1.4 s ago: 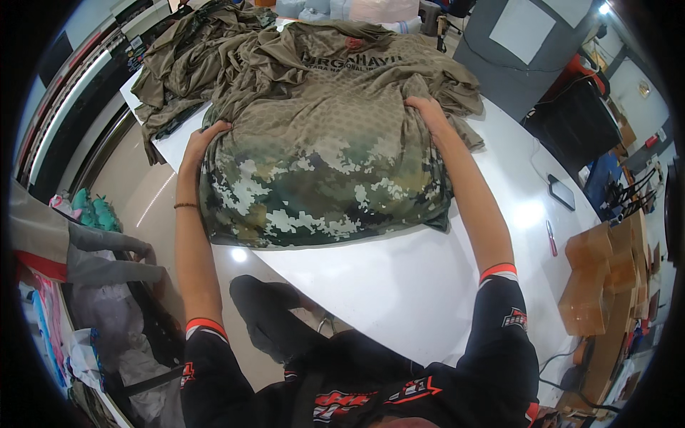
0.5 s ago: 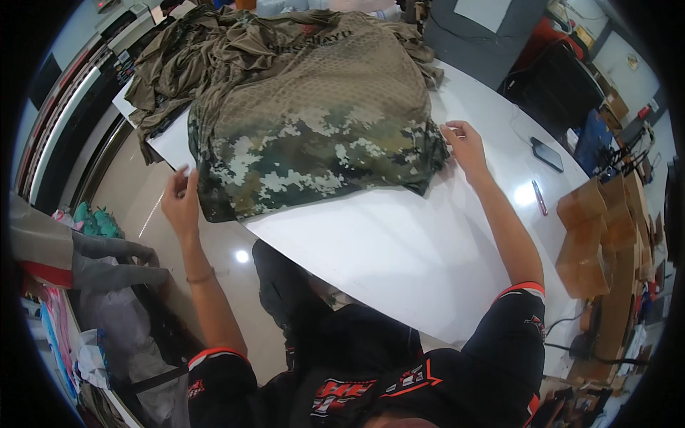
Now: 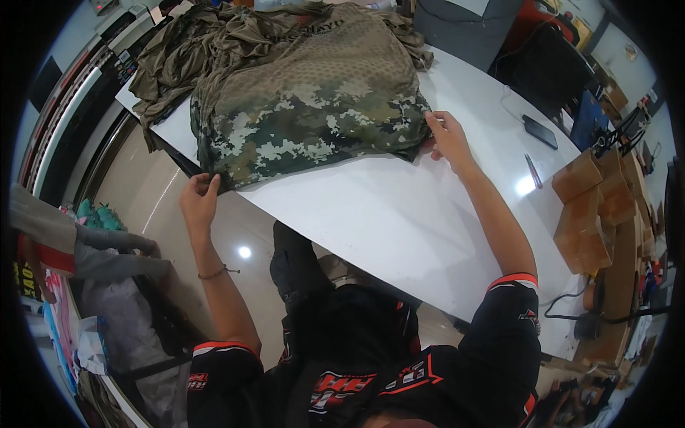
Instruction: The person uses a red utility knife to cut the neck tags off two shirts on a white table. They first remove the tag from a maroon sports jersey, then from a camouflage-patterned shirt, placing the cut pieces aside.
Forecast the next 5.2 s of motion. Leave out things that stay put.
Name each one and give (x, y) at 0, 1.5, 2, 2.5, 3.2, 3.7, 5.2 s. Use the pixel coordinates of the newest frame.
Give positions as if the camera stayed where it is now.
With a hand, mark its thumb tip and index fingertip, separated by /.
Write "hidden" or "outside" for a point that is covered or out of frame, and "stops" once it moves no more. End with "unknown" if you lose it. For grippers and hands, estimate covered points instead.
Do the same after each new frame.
bunch of tan and green camouflage shirts: (310, 94) (305, 96) (296, 49) (316, 89) (315, 90) (310, 80) (303, 84)
left hand: (216, 176)/(209, 178) (197, 181)/(198, 184) (131, 107)/(138, 103) (194, 182)/(196, 181) (200, 172)/(201, 174) (184, 145)/(180, 157) (194, 144)/(195, 151)
right hand: (422, 120)/(429, 119) (450, 131)/(449, 133) (490, 47)/(485, 43) (428, 113)/(432, 116) (442, 95)/(441, 98) (448, 81)/(457, 87) (441, 98)/(440, 101)

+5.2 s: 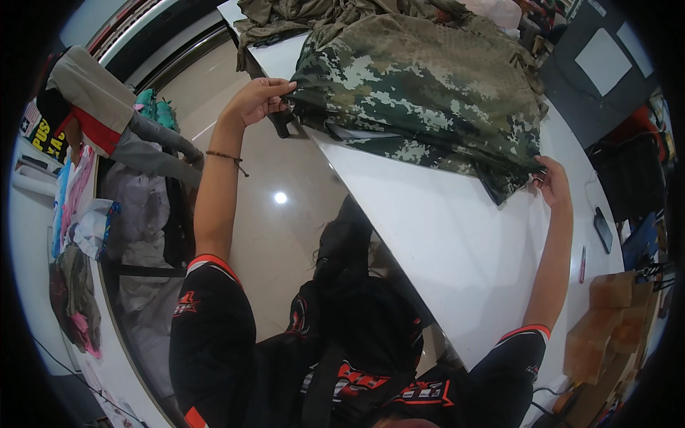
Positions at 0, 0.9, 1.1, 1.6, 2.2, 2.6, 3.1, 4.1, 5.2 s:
bunch of tan and green camouflage shirts: (423, 77) (429, 68) (434, 87) (453, 33) (431, 88) (428, 85) (428, 84) (453, 36) (425, 81)
left hand: (293, 86)/(291, 92) (280, 54)/(283, 56) (288, 93)/(287, 90) (288, 27)/(294, 28) (301, 44)/(304, 46) (309, 84)/(308, 90) (306, 70)/(303, 79) (276, 26)/(275, 38) (301, 80)/(303, 83)
right hand: (540, 157)/(537, 158) (579, 144)/(576, 137) (551, 163)/(547, 160) (564, 131)/(559, 129) (530, 163)/(531, 170) (528, 161)/(536, 172) (543, 156)/(547, 164) (571, 127)/(565, 125) (531, 159)/(530, 161)

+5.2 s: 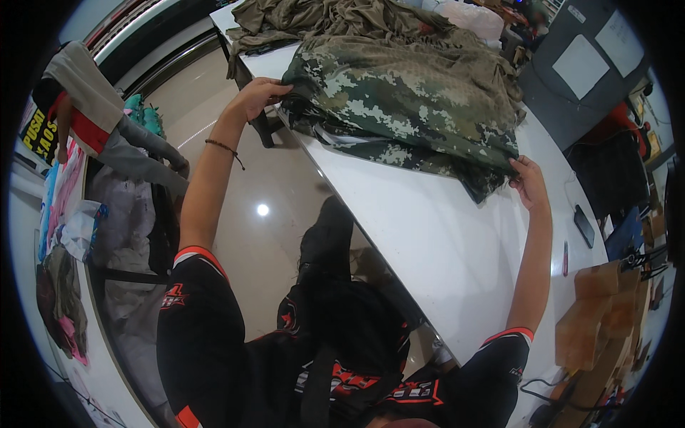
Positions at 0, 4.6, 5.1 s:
bunch of tan and green camouflage shirts: (409, 88) (529, 143) (450, 235)
left hand: (291, 85)/(293, 88) outside (191, 204)/(189, 194)

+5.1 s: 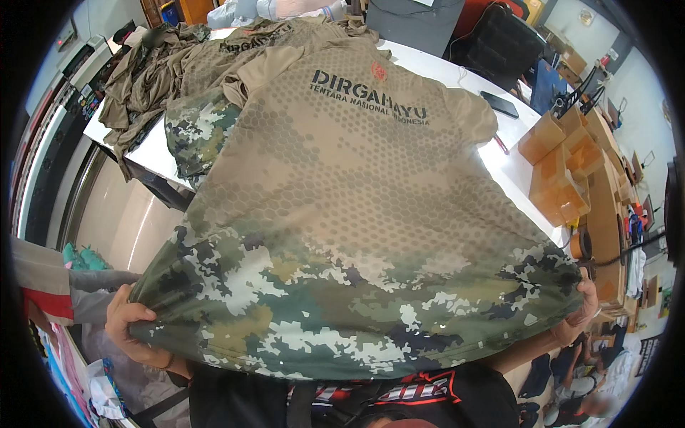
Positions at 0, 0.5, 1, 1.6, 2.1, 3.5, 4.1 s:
bunch of tan and green camouflage shirts: (359, 203) (364, 209) (358, 214) (380, 95) (363, 116) (430, 71) (448, 120)
left hand: (150, 314)/(145, 306) (146, 331)/(139, 327) (136, 333)/(130, 334) (201, 53)/(199, 47) (268, 41)/(254, 32) (199, 95)/(223, 65) (170, 62)/(177, 43)
right hand: (564, 308)/(577, 285) (566, 339)/(571, 319) (564, 332)/(565, 325) (544, 95)/(542, 97) (474, 90)/(477, 89) (534, 115)/(535, 94) (624, 154)/(625, 132)

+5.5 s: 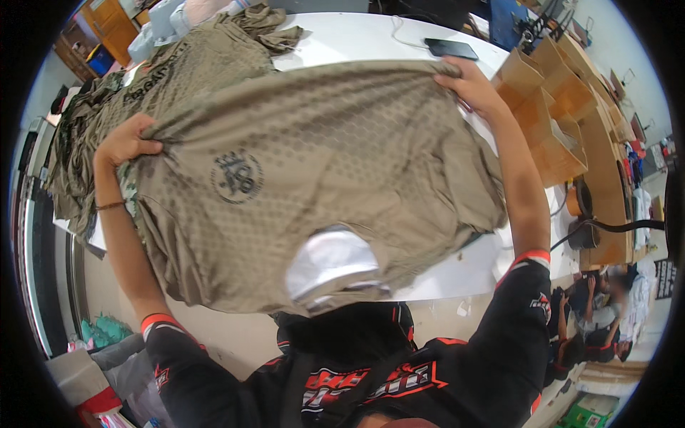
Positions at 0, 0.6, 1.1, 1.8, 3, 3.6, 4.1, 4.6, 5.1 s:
bunch of tan and green camouflage shirts: (321, 177) (283, 189) (283, 189) (287, 191) (301, 191) stops
red-handled thread snips: (463, 106) (459, 91) (386, 150) (384, 200) (380, 235) (380, 233) (382, 231) (386, 228) (371, 240)
left hand: (158, 150)/(157, 128) (207, 223)/(207, 202) (348, 227)/(347, 208) (363, 242)/(350, 230) (343, 245)/(336, 227) (342, 245)/(333, 227) (351, 250)/(342, 235) (346, 244)/(342, 241) (341, 245)/(337, 244)
right hand: (433, 78)/(435, 67) (459, 95)/(463, 90) (379, 136)/(368, 138) (370, 210)/(366, 194) (384, 240)/(365, 223) (383, 237)/(365, 220) (378, 236)/(366, 217) (381, 235)/(367, 220) (383, 245)/(374, 229)

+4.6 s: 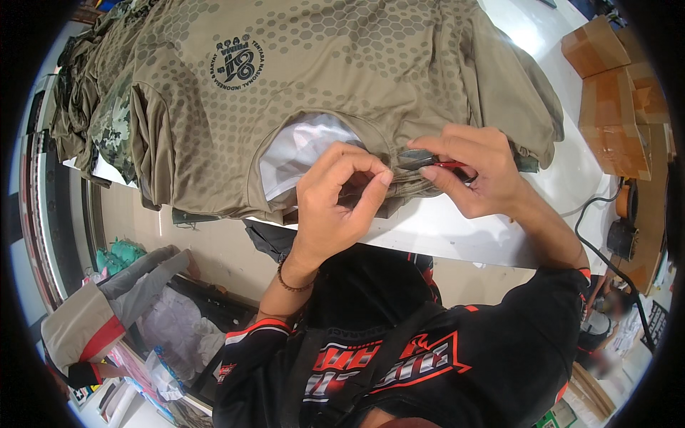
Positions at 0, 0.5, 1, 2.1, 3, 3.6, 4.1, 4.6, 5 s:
bunch of tan and green camouflage shirts: (337, 96) (340, 96) (341, 97) (255, 126) (255, 125) (257, 116) (252, 117) (252, 117) (259, 114)
red-handled thread snips: (437, 163) (414, 174) (407, 176) (396, 157) (299, 174) (295, 166) (279, 168) stops
left hand: (385, 176)/(380, 171) (378, 176)/(373, 174) (360, 175)/(371, 175) (260, 201)/(245, 197) (251, 183)/(244, 174) (237, 182)/(234, 167) (263, 189)/(243, 175) (266, 191)/(244, 177) (263, 191)/(239, 175)
right hand: (431, 172)/(419, 149) (432, 185)/(427, 163) (423, 188)/(424, 172) (371, 174)/(365, 150) (289, 195)/(281, 173) (286, 191)/(285, 165) (287, 186)/(295, 168) (282, 183)/(296, 169) (281, 177)/(290, 163)

